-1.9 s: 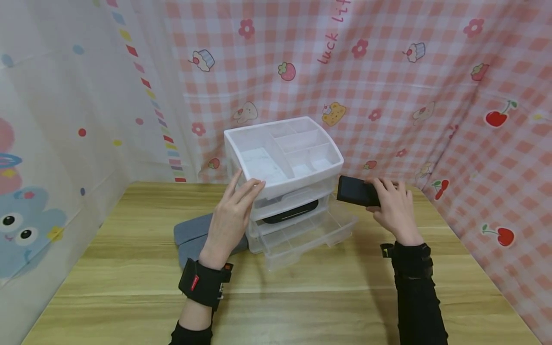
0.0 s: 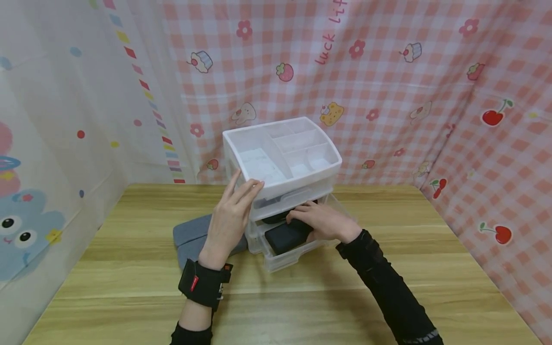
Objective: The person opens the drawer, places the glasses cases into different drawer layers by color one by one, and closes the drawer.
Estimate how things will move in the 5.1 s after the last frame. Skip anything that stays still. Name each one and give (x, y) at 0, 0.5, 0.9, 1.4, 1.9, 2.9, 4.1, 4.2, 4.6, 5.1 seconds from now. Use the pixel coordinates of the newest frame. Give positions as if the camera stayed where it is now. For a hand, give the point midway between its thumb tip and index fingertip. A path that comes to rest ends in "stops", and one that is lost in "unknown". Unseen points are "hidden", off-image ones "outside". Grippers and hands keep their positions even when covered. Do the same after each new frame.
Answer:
clear plastic drawer: (306, 241) (306, 241) (307, 242) (307, 241) (300, 230) (291, 214) stops
right hand: (296, 229) (304, 226) (316, 242) (315, 242) (307, 229) (294, 212) (331, 148) (328, 150) (324, 155) (325, 156)

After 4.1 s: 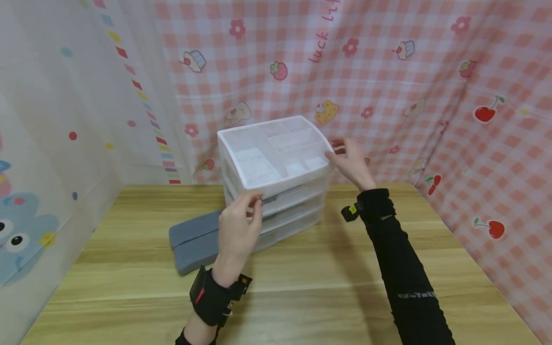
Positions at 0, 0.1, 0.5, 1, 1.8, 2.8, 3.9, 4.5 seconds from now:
clear plastic drawer: (287, 231) (287, 231) (287, 231) (287, 231) (285, 233) (294, 247) (299, 253) (299, 253)
left hand: (262, 198) (274, 206) (303, 229) (291, 225) (285, 222) (303, 246) (325, 264) (237, 238)

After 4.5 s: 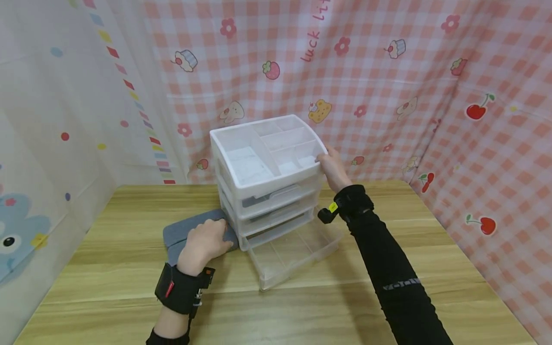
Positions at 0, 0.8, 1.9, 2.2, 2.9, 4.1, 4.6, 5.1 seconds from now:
plain gray glasses case: (204, 250) (204, 249) (206, 253) (210, 248) (237, 247) (295, 240) (289, 242) (288, 240)
left hand: (231, 237) (212, 239) (206, 250) (211, 246) (241, 243) (299, 239) (293, 242) (293, 241)

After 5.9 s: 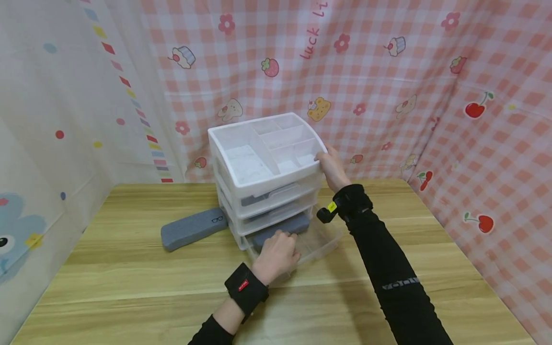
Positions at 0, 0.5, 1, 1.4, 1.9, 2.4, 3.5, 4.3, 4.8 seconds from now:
gray case with glasses logo: (194, 229) (194, 229) (194, 229) (194, 229) (195, 228) (195, 227) (201, 241) (205, 245) (224, 249)
left hand: (293, 245) (293, 240) (269, 237) (252, 236) (219, 218) (208, 220) (204, 237) (210, 243) (229, 245)

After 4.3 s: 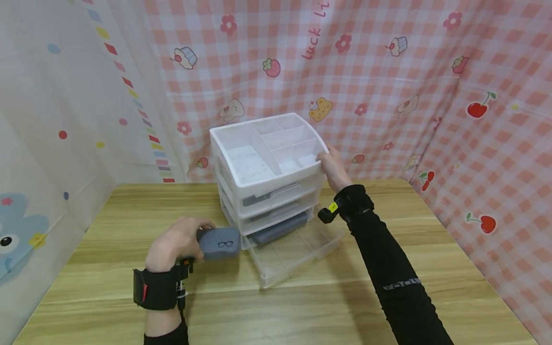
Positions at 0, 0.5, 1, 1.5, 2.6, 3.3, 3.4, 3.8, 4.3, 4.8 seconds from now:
gray case with glasses logo: (207, 244) (225, 248) (254, 244) (278, 240) (294, 238) (290, 242) (290, 242) (289, 242) (289, 242) (284, 237)
left hand: (212, 243) (230, 245) (258, 239) (279, 238) (299, 235) (295, 240) (294, 240) (294, 241) (301, 240) (306, 256)

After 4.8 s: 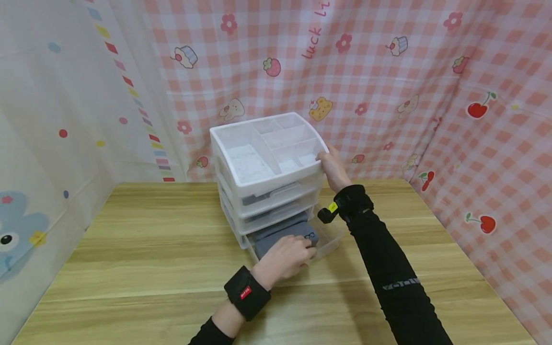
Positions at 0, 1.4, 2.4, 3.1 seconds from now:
clear plastic drawer: (296, 253) (289, 241) (282, 230) (282, 227)
left hand: (306, 256) (289, 240) (275, 233) (281, 243)

